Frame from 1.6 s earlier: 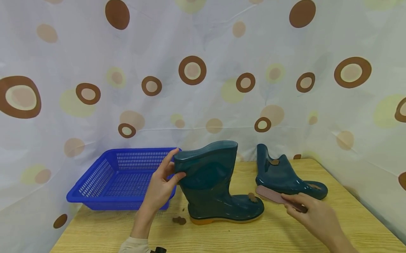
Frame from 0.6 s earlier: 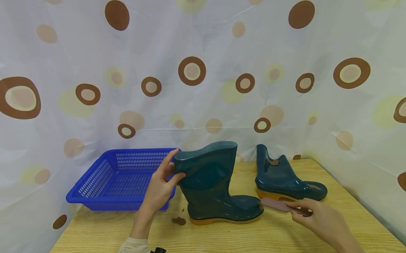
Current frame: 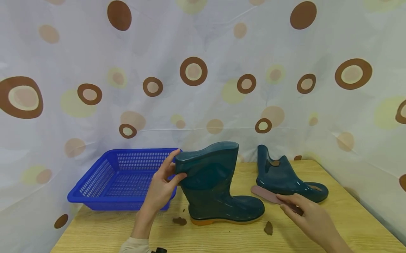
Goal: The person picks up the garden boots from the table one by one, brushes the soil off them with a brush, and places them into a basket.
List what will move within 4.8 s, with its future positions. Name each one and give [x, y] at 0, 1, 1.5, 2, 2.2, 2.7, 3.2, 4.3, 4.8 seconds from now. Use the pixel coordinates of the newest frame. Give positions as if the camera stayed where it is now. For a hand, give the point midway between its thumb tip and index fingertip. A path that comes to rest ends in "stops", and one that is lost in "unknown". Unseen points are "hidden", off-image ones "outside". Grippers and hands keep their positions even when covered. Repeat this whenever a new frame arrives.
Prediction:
dark teal rubber boot: [213, 190] [213, 190] [213, 191] [214, 191] [214, 191] [213, 192] [213, 192] [220, 203] [220, 203]
pink scrubbing brush: [273, 198] [252, 191] [253, 193] [253, 193] [253, 193] [254, 194] [260, 192] [257, 194] [255, 199]
left hand: [188, 161] [189, 160] [197, 161] [221, 164] [229, 165] [233, 157] [231, 160] [223, 167] [227, 184]
right hand: [280, 197] [258, 191] [258, 193] [258, 193] [258, 193] [259, 193] [265, 191] [264, 194] [260, 196]

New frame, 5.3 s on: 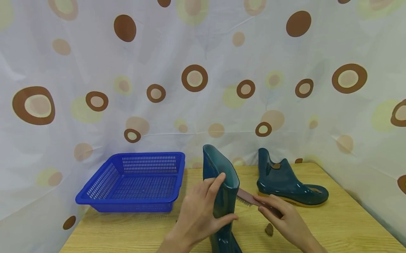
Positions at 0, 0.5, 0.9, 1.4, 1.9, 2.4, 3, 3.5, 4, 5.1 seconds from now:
pink scrubbing brush: [256, 201] [255, 198] [260, 195] [265, 195] [272, 192] [269, 191] [265, 181] [260, 178] [259, 179] [258, 183]
left hand: [235, 194] [236, 192] [232, 186] [215, 173] [209, 171] [210, 173] stops
right hand: [260, 198] [263, 197] [267, 195] [272, 196] [280, 195] [276, 193] [273, 184] [269, 181] [267, 180] [267, 184]

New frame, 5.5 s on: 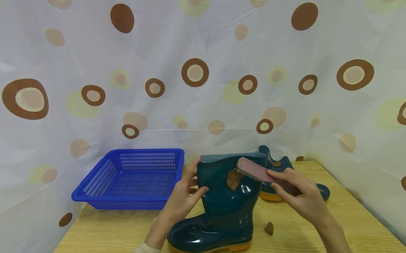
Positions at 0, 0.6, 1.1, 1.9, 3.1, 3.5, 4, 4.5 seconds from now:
pink scrubbing brush: [265, 175] [256, 181] [254, 186] [256, 181] [257, 180] [254, 185] [254, 188] [253, 191]
right hand: [271, 178] [265, 183] [264, 187] [264, 183] [264, 182] [262, 187] [264, 189] [264, 190]

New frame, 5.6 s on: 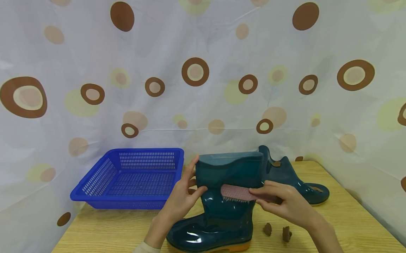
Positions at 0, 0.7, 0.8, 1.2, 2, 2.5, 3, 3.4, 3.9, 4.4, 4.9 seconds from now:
dark teal rubber boot: [224, 207] [224, 208] [224, 208] [225, 208] [220, 196] [202, 177] [178, 161] [159, 154] [146, 153] [148, 165] [151, 165]
pink scrubbing brush: [249, 195] [256, 199] [261, 193] [269, 189] [282, 182] [283, 180] stops
left hand: [207, 170] [207, 171] [207, 171] [209, 173] [203, 162] [178, 138] [159, 121] [143, 115] [132, 116] [138, 131] [139, 134]
right hand: [257, 194] [265, 196] [269, 192] [278, 188] [290, 182] [291, 181] stops

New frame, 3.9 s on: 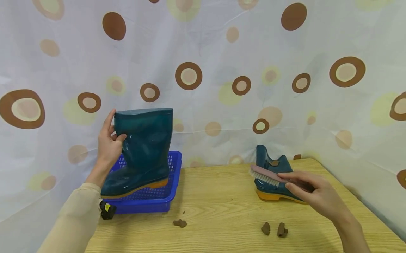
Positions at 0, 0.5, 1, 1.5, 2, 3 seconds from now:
dark teal rubber boot: [143, 157] [147, 169] [149, 169] [153, 168] [154, 168] hidden
left hand: [128, 122] [135, 136] [136, 139] [147, 152] [151, 161] unknown

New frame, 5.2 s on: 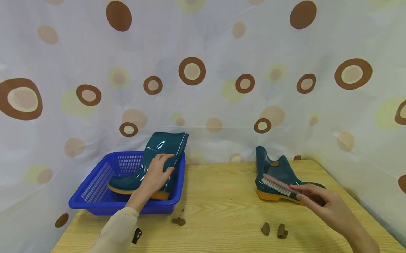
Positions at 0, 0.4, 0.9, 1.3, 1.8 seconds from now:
pink scrubbing brush: [289, 188] [298, 190] [299, 195] [303, 196] hidden
left hand: [180, 159] [210, 158] [236, 164] [252, 166] unknown
right hand: [296, 189] [305, 192] [307, 196] [310, 198] unknown

